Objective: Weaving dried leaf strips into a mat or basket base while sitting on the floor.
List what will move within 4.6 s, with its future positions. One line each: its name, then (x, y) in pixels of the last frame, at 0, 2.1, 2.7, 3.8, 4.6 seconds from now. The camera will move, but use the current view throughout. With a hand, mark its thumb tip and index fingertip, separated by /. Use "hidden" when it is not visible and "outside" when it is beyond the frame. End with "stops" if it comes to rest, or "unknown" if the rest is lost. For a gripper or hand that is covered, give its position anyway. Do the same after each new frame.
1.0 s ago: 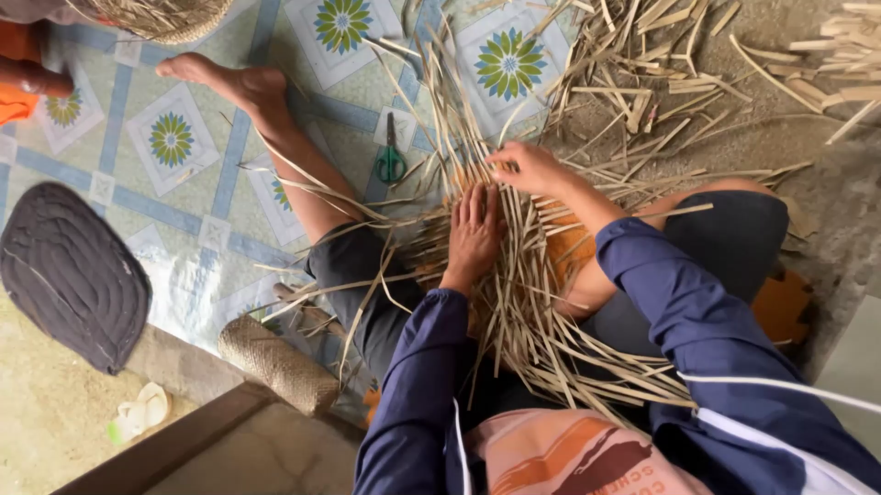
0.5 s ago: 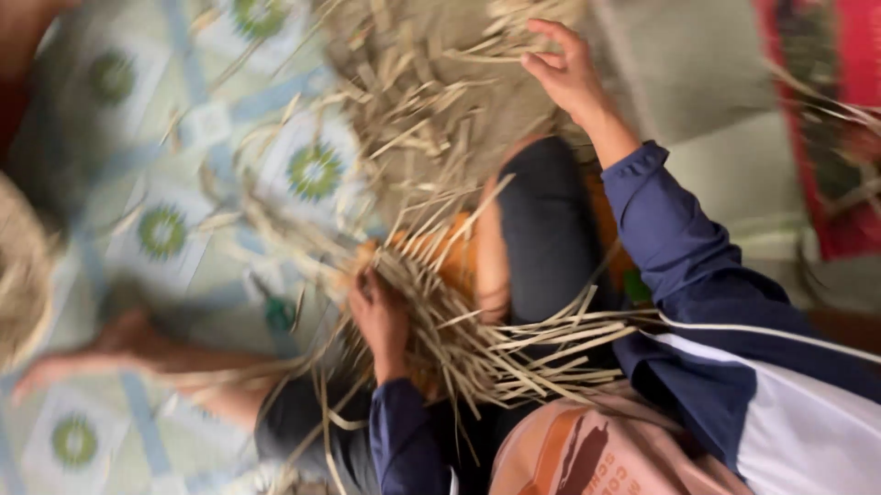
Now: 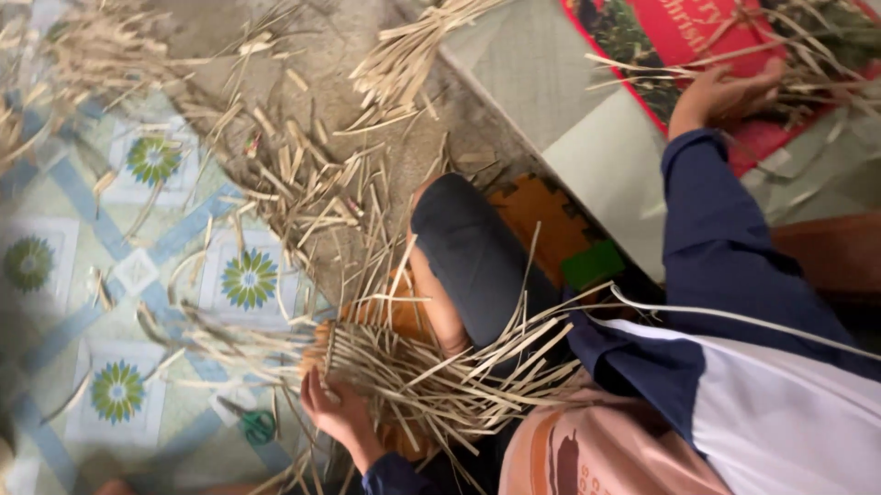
long dried leaf strip: hidden (346, 360) (413, 314) (378, 376) (395, 333)
left hand: (332, 383)/(317, 368) (351, 402)/(329, 381) (404, 393)/(405, 394) (393, 454)/(394, 446) outside
right hand: (734, 70)/(776, 53) (359, 331)/(385, 323) (420, 374)/(415, 372) (357, 310)/(365, 318) (412, 85)/(407, 83)

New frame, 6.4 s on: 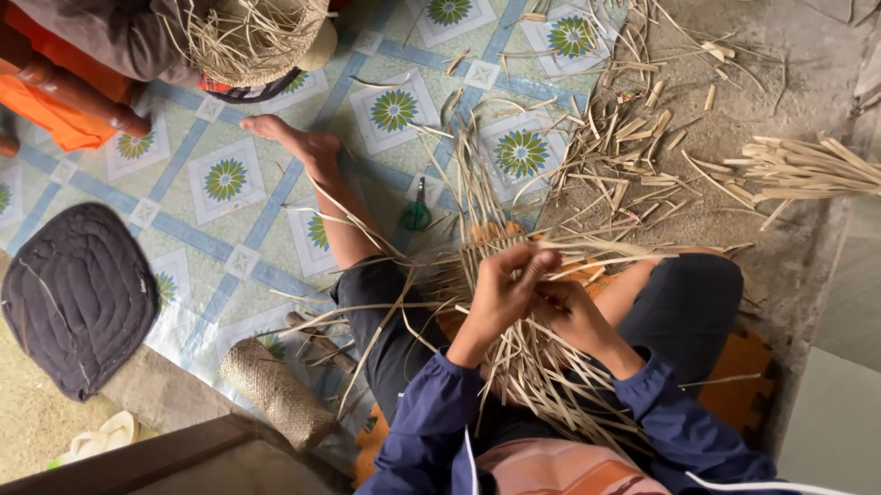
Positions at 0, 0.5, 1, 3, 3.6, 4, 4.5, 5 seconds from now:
green-handled scissors: (418, 209) (418, 209) (418, 209) (418, 209) (422, 202) (455, 222) (520, 241) (465, 211)
long dried leaf strip: (585, 264) (526, 235) (596, 250) (651, 264) (617, 275) (635, 265) (682, 298) (719, 307)
left hand: (552, 255)/(559, 253) (513, 231)/(533, 251) (571, 306)/(581, 322) (449, 241)/(445, 216) (422, 224)/(413, 215) (479, 226)/(470, 218) (525, 250)/(542, 240) (475, 209)/(478, 197)
right hand: (528, 297)/(530, 318) (528, 297)/(522, 277) (624, 192)/(621, 183) (765, 170)/(758, 151) (533, 197)/(516, 209) (549, 192)/(532, 199) (547, 202)/(536, 214) (558, 194)/(551, 202)

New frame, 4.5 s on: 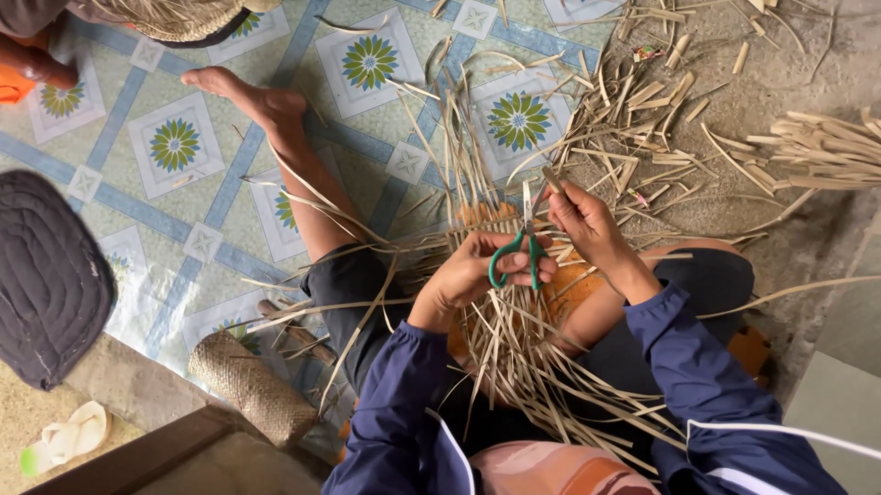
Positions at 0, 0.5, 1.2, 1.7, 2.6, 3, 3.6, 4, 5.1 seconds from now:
green-handled scissors: (523, 247) (460, 207) (410, 202) (384, 200) stops
long dried leaf strip: (702, 313) (742, 324) (643, 265) (580, 228) (589, 253) (625, 248) (555, 258) (531, 265) (549, 250)
left hand: (528, 258)/(546, 243) (471, 205)/(474, 188) (429, 197)/(425, 183) (585, 250)/(592, 244) (556, 337)/(553, 308) (556, 356)/(558, 331) (550, 262)/(556, 257) (537, 240)/(546, 245) (534, 248)/(539, 240)
right hand: (553, 197)/(539, 209) (566, 187)/(556, 194) (678, 77)/(674, 43) (596, 230)/(587, 230) (631, 206)/(623, 206) (702, 180)/(702, 171) (546, 272)/(545, 278) (523, 298)/(520, 303) (555, 254)/(560, 241)

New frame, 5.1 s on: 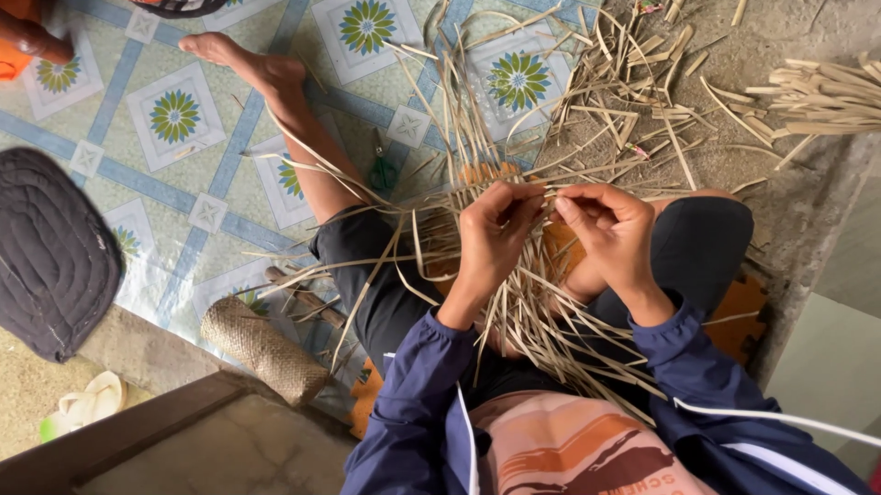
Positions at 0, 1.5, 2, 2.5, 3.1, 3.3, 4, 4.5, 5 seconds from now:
long dried leaf strip: (549, 199) (624, 276) (666, 253) (605, 157) (483, 197) (487, 202) (340, 151) (323, 170) (333, 148)
left hand: (535, 197)/(540, 189) (433, 187)/(434, 194) (493, 289)/(494, 283) (444, 217)/(433, 213) (475, 221)/(456, 195) (487, 222)/(472, 189) (248, 172)/(254, 158) (274, 195)/(274, 198) (314, 206)/(317, 202)

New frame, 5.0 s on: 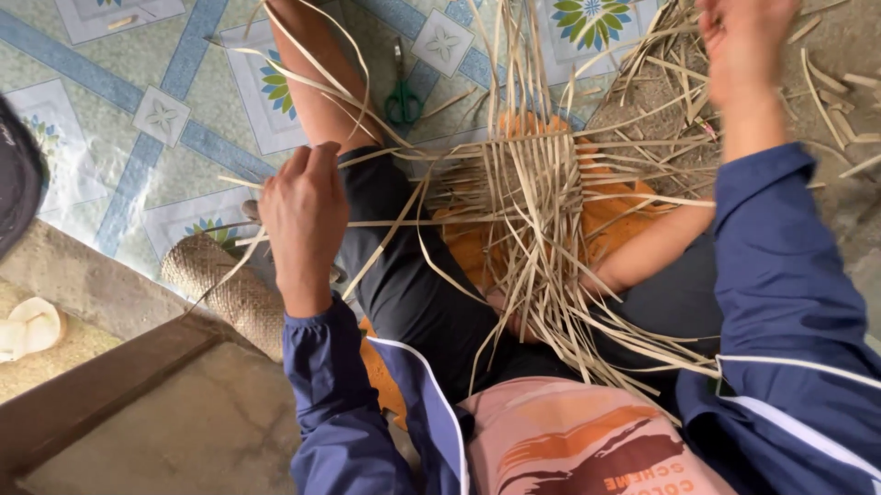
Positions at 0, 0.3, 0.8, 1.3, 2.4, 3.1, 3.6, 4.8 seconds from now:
long dried leaf strip: (361, 76) (382, 49) (331, 3) (427, 139) (523, 130) (529, 128) (530, 128) (531, 144)
left hand: (329, 159)/(332, 153) (382, 148)/(389, 141) (414, 133)/(420, 119) (512, 161)/(521, 159) (517, 138)/(516, 134) (527, 137)/(525, 140) (522, 140)/(525, 137) (520, 143)/(519, 141)

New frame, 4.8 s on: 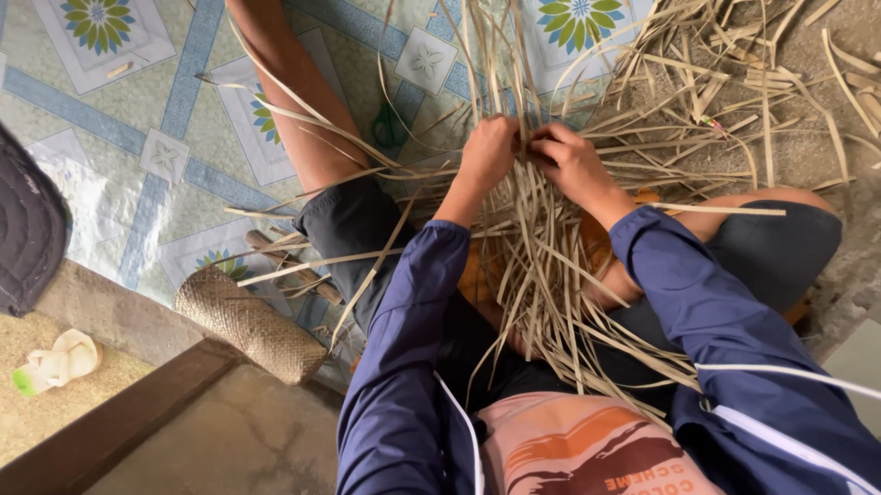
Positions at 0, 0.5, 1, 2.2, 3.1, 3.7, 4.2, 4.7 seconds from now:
long dried leaf strip: (523, 144) (525, 129) (520, 84) (526, 129) (530, 128) (527, 112) (529, 113) (537, 123)
left hand: (513, 143)/(512, 142) (509, 141)/(512, 139) (515, 158)/(522, 135) (529, 137)/(521, 136) (522, 141)/(523, 133) (525, 164)/(529, 142) (532, 140)/(531, 122) (530, 131)/(529, 128)
right hand: (531, 156)/(529, 147) (525, 130)/(524, 124) (502, 37)/(511, 45) (542, 149)/(536, 137) (534, 132)/(532, 127) (523, 66)/(527, 67) (534, 107)/(536, 103) (546, 152)/(546, 128)

